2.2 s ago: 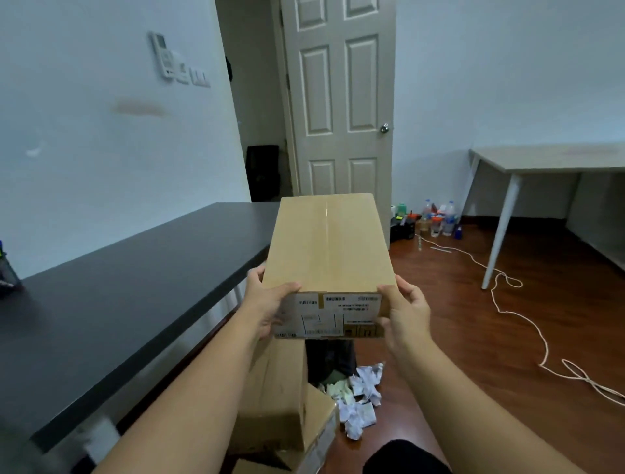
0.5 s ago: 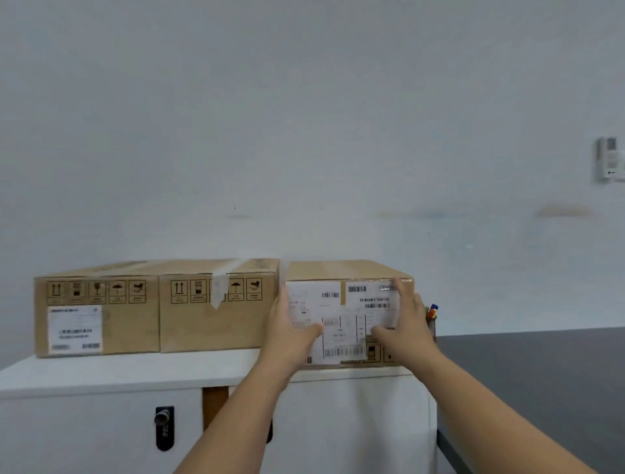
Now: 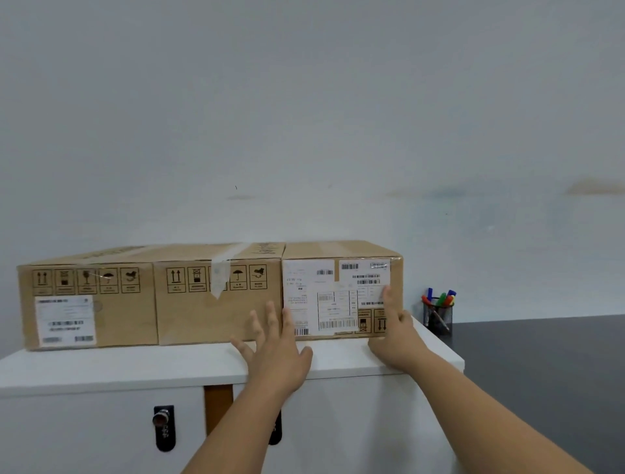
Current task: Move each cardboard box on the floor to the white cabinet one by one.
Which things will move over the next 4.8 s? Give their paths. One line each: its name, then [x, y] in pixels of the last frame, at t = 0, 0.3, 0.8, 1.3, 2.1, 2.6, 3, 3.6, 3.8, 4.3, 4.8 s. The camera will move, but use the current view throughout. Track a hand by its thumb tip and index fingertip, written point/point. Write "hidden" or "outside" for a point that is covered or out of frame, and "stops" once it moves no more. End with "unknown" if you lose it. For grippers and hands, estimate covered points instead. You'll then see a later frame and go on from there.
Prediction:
left hand: [308, 341]/[283, 303] [309, 341]/[281, 307] [426, 350]/[413, 308] outside outside outside outside outside outside unknown
right hand: [371, 336]/[391, 280] [368, 334]/[384, 284] [449, 367]/[444, 354] outside outside outside outside outside unknown

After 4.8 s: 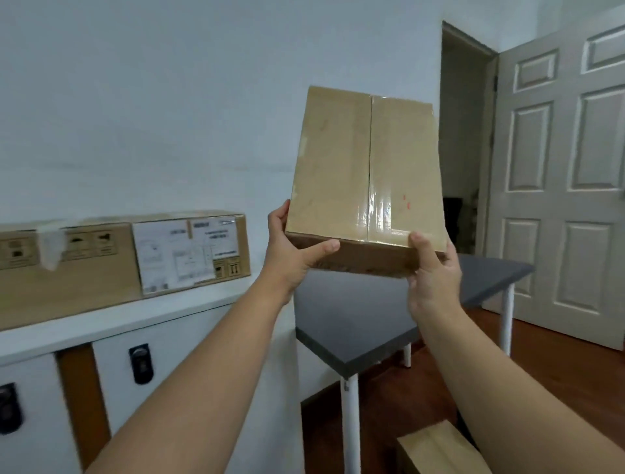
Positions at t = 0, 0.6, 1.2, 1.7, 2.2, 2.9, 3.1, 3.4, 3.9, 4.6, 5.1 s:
plain cardboard box with red mark: [369, 181] [89, 149] outside outside outside outside stops
left hand: [342, 245]/[295, 204] outside outside outside outside [29, 183]/[14, 150] [172, 208]/[163, 180] [321, 263]/[314, 233] [449, 411]/[450, 380] outside outside
right hand: [412, 234]/[431, 228] [132, 184]/[171, 170] outside outside outside [138, 226]/[152, 201] [245, 221]/[257, 195] [396, 253]/[406, 226] [536, 436]/[556, 411] outside outside

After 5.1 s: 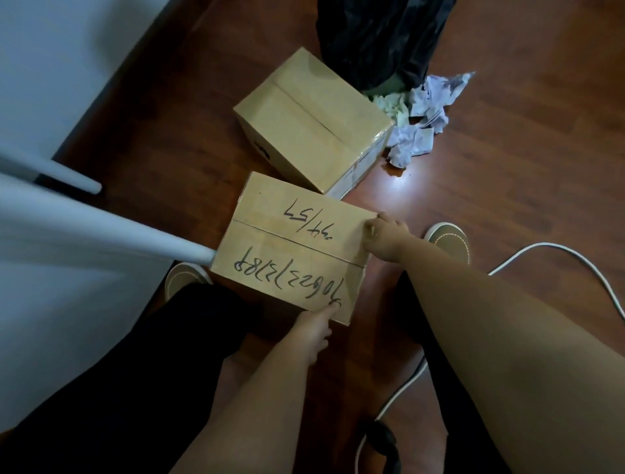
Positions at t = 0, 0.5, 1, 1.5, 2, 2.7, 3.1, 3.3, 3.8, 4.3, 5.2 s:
cardboard box with handwritten numbers: [296, 248] [299, 264] [317, 283] [434, 195] hidden hidden hidden hidden hidden hidden hidden
left hand: [338, 302]/[326, 309] [328, 296]/[304, 308] [329, 325]/[262, 320] [425, 444]/[219, 256] unknown
right hand: [363, 241]/[365, 224] [362, 244]/[372, 236] [377, 257]/[405, 244] outside unknown

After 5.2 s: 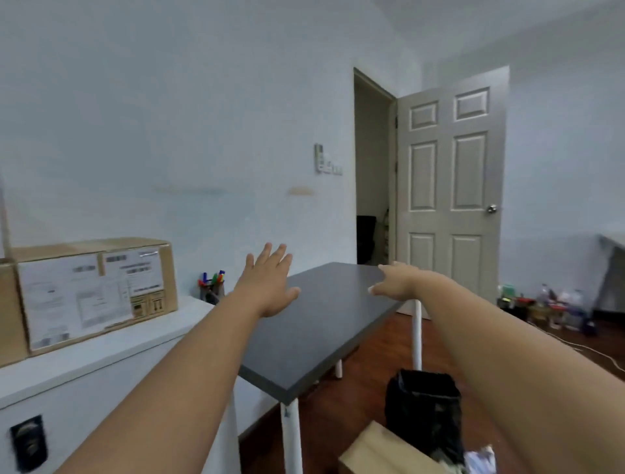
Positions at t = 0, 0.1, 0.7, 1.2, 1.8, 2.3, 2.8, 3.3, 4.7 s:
cardboard box with overlapping white labels: [391, 453] [391, 453] [391, 453] [391, 453] [402, 459] [397, 470] [395, 462] [440, 386] [180, 204]
left hand: [297, 284]/[289, 248] [337, 294]/[328, 259] [438, 433]/[420, 407] outside outside outside [387, 459]/[369, 472] [434, 401]/[404, 393] [159, 233]/[107, 217]
right hand: [368, 288]/[380, 263] [414, 302]/[426, 281] [507, 447]/[520, 440] outside outside/[453, 470] outside [420, 455]/[426, 448] [487, 400]/[492, 392] [265, 229]/[273, 206]

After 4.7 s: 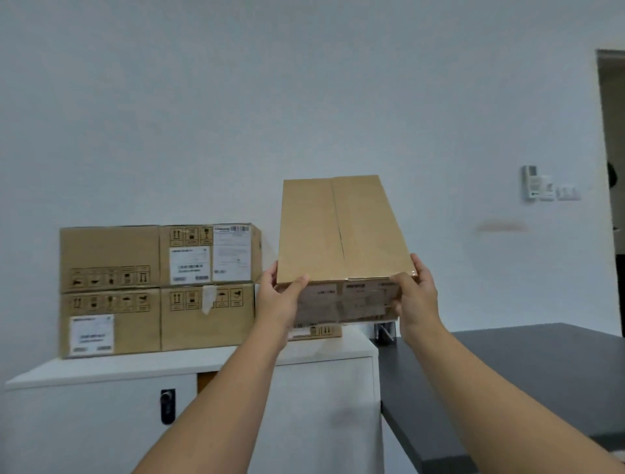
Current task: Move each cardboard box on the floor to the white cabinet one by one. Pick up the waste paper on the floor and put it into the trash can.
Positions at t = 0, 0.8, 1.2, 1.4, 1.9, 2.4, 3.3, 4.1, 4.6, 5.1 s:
cardboard box with overlapping white labels: [342, 249] [306, 256] [303, 253] [301, 253] [308, 250] [308, 250] [308, 250] hidden hidden hidden
left hand: [304, 276]/[281, 262] [278, 286]/[246, 255] [275, 295]/[268, 268] [275, 312]/[270, 286] [277, 307]/[271, 281] [290, 301]/[282, 276] [616, 372]/[608, 322] outside outside outside
right hand: [393, 278]/[407, 255] [334, 288]/[364, 250] [325, 285]/[336, 256] [321, 306]/[333, 273] [319, 303]/[326, 278] [335, 300]/[340, 275] outside outside outside outside

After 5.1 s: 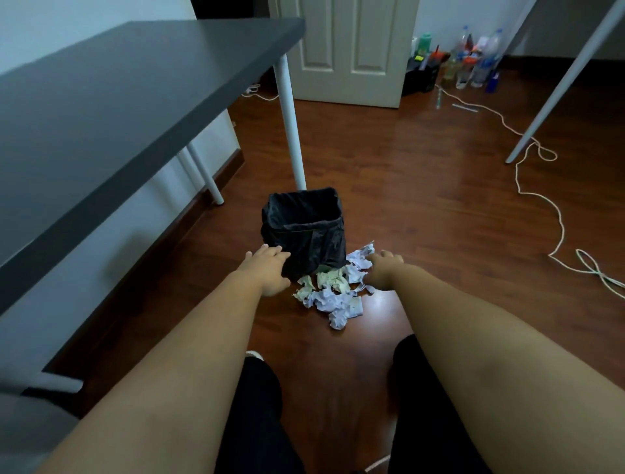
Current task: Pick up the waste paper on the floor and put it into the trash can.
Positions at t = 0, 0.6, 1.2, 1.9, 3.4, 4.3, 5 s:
bunch of crumpled white printed paper: [359, 266] [359, 266] [359, 266] [359, 266] [359, 265] [373, 310] [377, 312]
crumpled pale green paper: [334, 280] [334, 280] [334, 280] [334, 280] [334, 280] [335, 285] [340, 297]
small crumpled pale green paper: [305, 290] [305, 290] [305, 290] [305, 290] [305, 290] [305, 290] [334, 315]
left hand: [289, 278]/[287, 248] [306, 307]/[305, 283] [314, 311]/[317, 300] [313, 312]/[308, 295] [306, 290]/[307, 276] [337, 306]/[343, 269] [339, 300]/[340, 291]
right hand: [365, 279]/[369, 255] [359, 303]/[359, 285] [347, 309]/[342, 304] [363, 299]/[358, 299] [358, 265]/[362, 252] [364, 322]/[360, 305] [364, 320]/[364, 304]

